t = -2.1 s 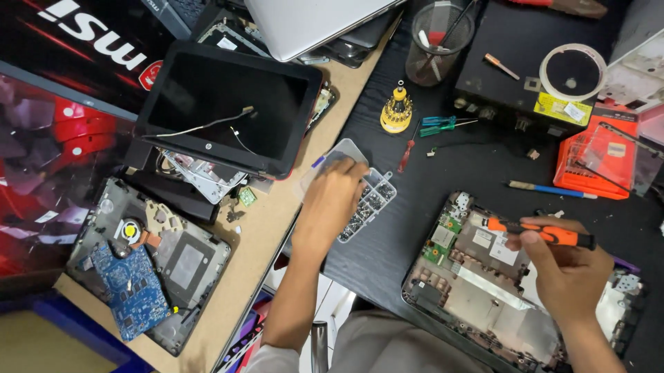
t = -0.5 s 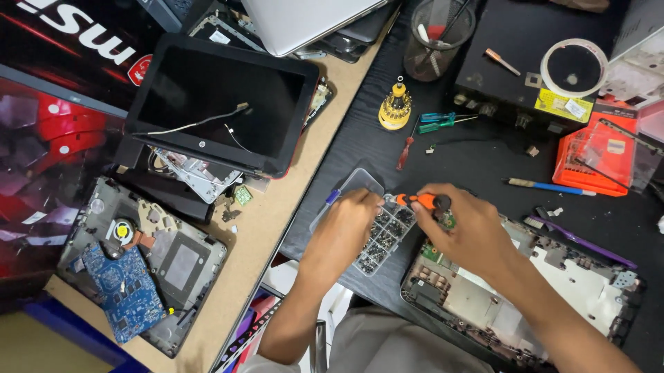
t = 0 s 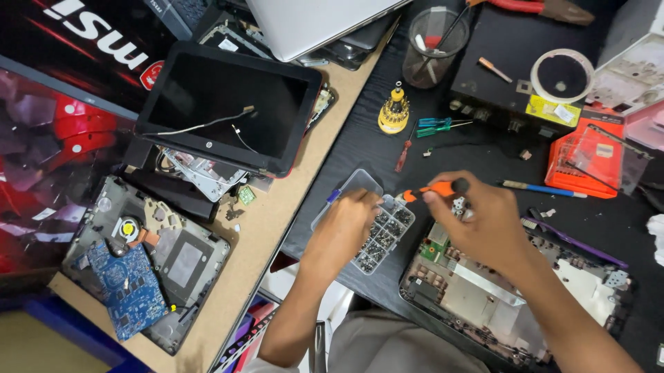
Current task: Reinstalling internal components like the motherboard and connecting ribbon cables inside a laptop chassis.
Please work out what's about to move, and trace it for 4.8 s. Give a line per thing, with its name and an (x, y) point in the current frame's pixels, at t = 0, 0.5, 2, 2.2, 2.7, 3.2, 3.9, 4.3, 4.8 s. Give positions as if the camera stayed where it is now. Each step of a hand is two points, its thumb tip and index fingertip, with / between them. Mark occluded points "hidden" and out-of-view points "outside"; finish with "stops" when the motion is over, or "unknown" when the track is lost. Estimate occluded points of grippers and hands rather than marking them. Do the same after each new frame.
orange and black screwdriver: (434, 191) (471, 190) (569, 222) (570, 222) (560, 211) (508, 213) (477, 214) hidden hidden
left hand: (377, 211)/(379, 203) (409, 214)/(411, 206) (508, 213)/(518, 216) (515, 213)/(523, 215) (489, 208)/(494, 191) (430, 257)/(449, 244) (414, 264)/(443, 238) (410, 269)/(441, 236) (420, 260)/(443, 243)
right hand: (431, 199)/(433, 187) (477, 191)/(468, 187) (592, 226)/(576, 218) (591, 228)/(576, 219) (579, 216)/(568, 213) (504, 220)/(504, 213) (469, 225)/(474, 215) (498, 227)/(462, 227) (462, 229)/(443, 213)

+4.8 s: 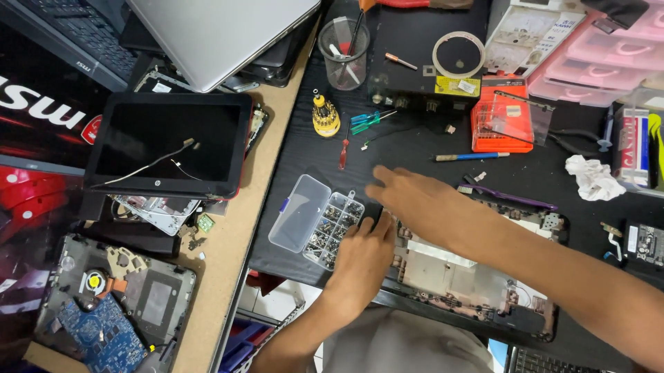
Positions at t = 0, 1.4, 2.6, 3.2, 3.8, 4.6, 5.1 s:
orange and black screwdriver: hidden hidden hidden (456, 169) (497, 165) (459, 169) (464, 169)
black cable with power jack connector: (407, 128) (407, 128) (407, 128) (407, 128) (407, 128) (407, 128) (450, 128)
left hand: (374, 246)/(390, 225) (378, 242)/(391, 227) (361, 232)/(373, 223) (396, 236)/(392, 204) (398, 225)/(392, 180) (394, 205)/(389, 175) (435, 141)/(446, 131)
right hand: (401, 208)/(383, 198) (396, 200)/(399, 202) (400, 195)/(396, 196) (444, 176)/(447, 169) (504, 170)/(494, 162) (467, 175)/(464, 167) (472, 173)/(473, 165)

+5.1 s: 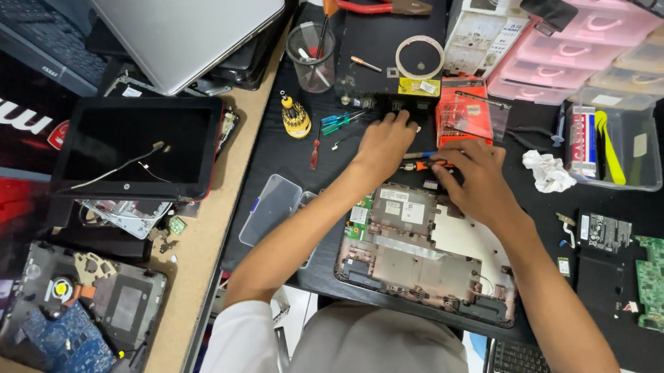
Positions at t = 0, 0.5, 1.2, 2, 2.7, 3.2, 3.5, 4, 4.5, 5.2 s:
black cable with power jack connector: (415, 127) (410, 126) (411, 148) (391, 173) (371, 172) (363, 175) (361, 183) stops
left hand: (402, 140)/(412, 130) (410, 129)/(411, 125) (410, 154)/(410, 144) (384, 180)/(386, 166) (366, 173)/(372, 169) (353, 171)/(358, 168) (352, 177)/(357, 172) stops
right hand: (433, 169)/(434, 161) (463, 158)/(460, 147) (432, 153)/(423, 148) (407, 171)/(390, 168) (384, 175)/(374, 170) (372, 184)/(368, 184) (368, 190)/(371, 192) (367, 191)/(369, 191) (368, 190)/(371, 193) (369, 196)/(371, 193)

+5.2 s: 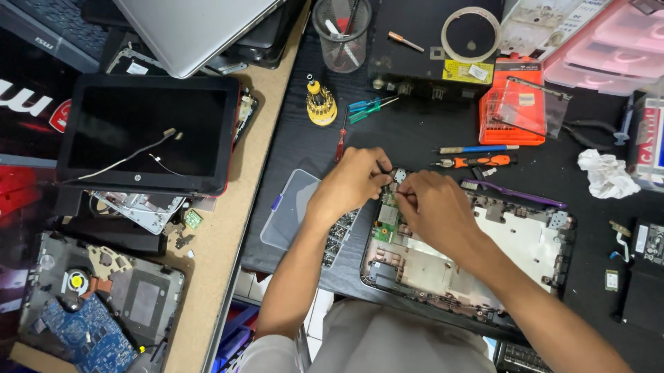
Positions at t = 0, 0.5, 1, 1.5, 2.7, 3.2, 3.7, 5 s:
black cable with power jack connector: (395, 186) (399, 179) (397, 182) (398, 178) (478, 217) (483, 239) (439, 199) (389, 186)
left hand: (385, 178)/(389, 170) (387, 180)/(394, 173) (390, 181)/(392, 183) (381, 166)/(385, 168) (389, 134)/(395, 127) (394, 121)/(403, 114) (398, 159)/(406, 156) (385, 186)/(387, 171)
right hand: (401, 197)/(403, 193) (409, 178)/(411, 186) (405, 187)/(405, 188) (403, 184)/(399, 184) (492, 177)/(482, 188) (464, 198)/(454, 207) (440, 201)/(439, 213) (397, 193)/(399, 195)

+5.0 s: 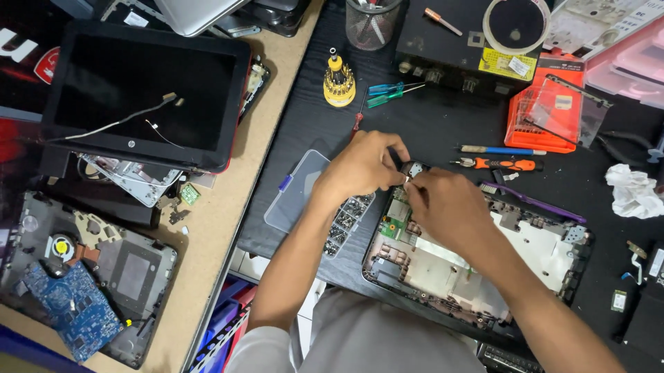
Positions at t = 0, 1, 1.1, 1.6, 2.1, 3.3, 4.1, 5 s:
black cable with power jack connector: (406, 181) (408, 180) (409, 180) (406, 181) (409, 181) (445, 169) (446, 179) (433, 192)
left hand: (402, 182)/(405, 165) (405, 185)/(409, 169) (402, 185)/(409, 167) (398, 185)/(411, 164) (399, 184)/(413, 164) (411, 192)/(415, 166) (412, 192)/(415, 169) (411, 177)/(414, 174)
right hand: (413, 189)/(414, 192) (415, 191)/(415, 192) (416, 191)/(415, 191) (410, 190)/(412, 186) (429, 198)/(416, 191) (463, 171)/(461, 165) (472, 177)/(471, 167) (446, 211)/(439, 197)

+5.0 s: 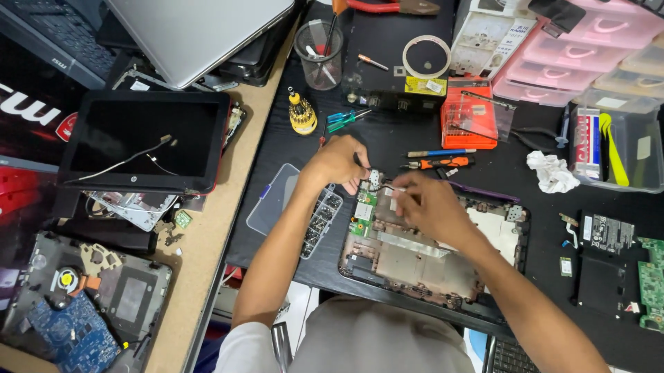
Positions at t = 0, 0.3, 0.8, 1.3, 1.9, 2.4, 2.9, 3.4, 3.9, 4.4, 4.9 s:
black cable with power jack connector: (386, 185) (378, 185) (375, 182) (368, 188) (381, 184) (388, 181) (424, 158) (403, 147) (426, 126) (461, 93) (407, 127)
purple toothbrush: (482, 192) (482, 192) (482, 192) (482, 192) (482, 192) (482, 192) (482, 192) (475, 180) (468, 177) (476, 163) (458, 179)
left hand: (367, 176)/(370, 174) (365, 177)/(369, 175) (365, 175)/(367, 169) (368, 182)/(369, 181) (366, 187)/(368, 181) (353, 194)/(370, 175) (399, 145)/(406, 136) (389, 146)/(401, 149) (393, 133)/(399, 135) (454, 85)/(469, 77) (394, 135)/(400, 131)
right hand: (397, 198)/(392, 189) (384, 188)/(378, 197) (384, 179)/(374, 185) (374, 199)/(366, 203) (386, 187)/(378, 192) (396, 175)/(386, 181) (434, 159)/(415, 160) (490, 190)/(492, 181) (492, 186)/(487, 184) (450, 163)/(458, 154) (443, 152)/(448, 151)

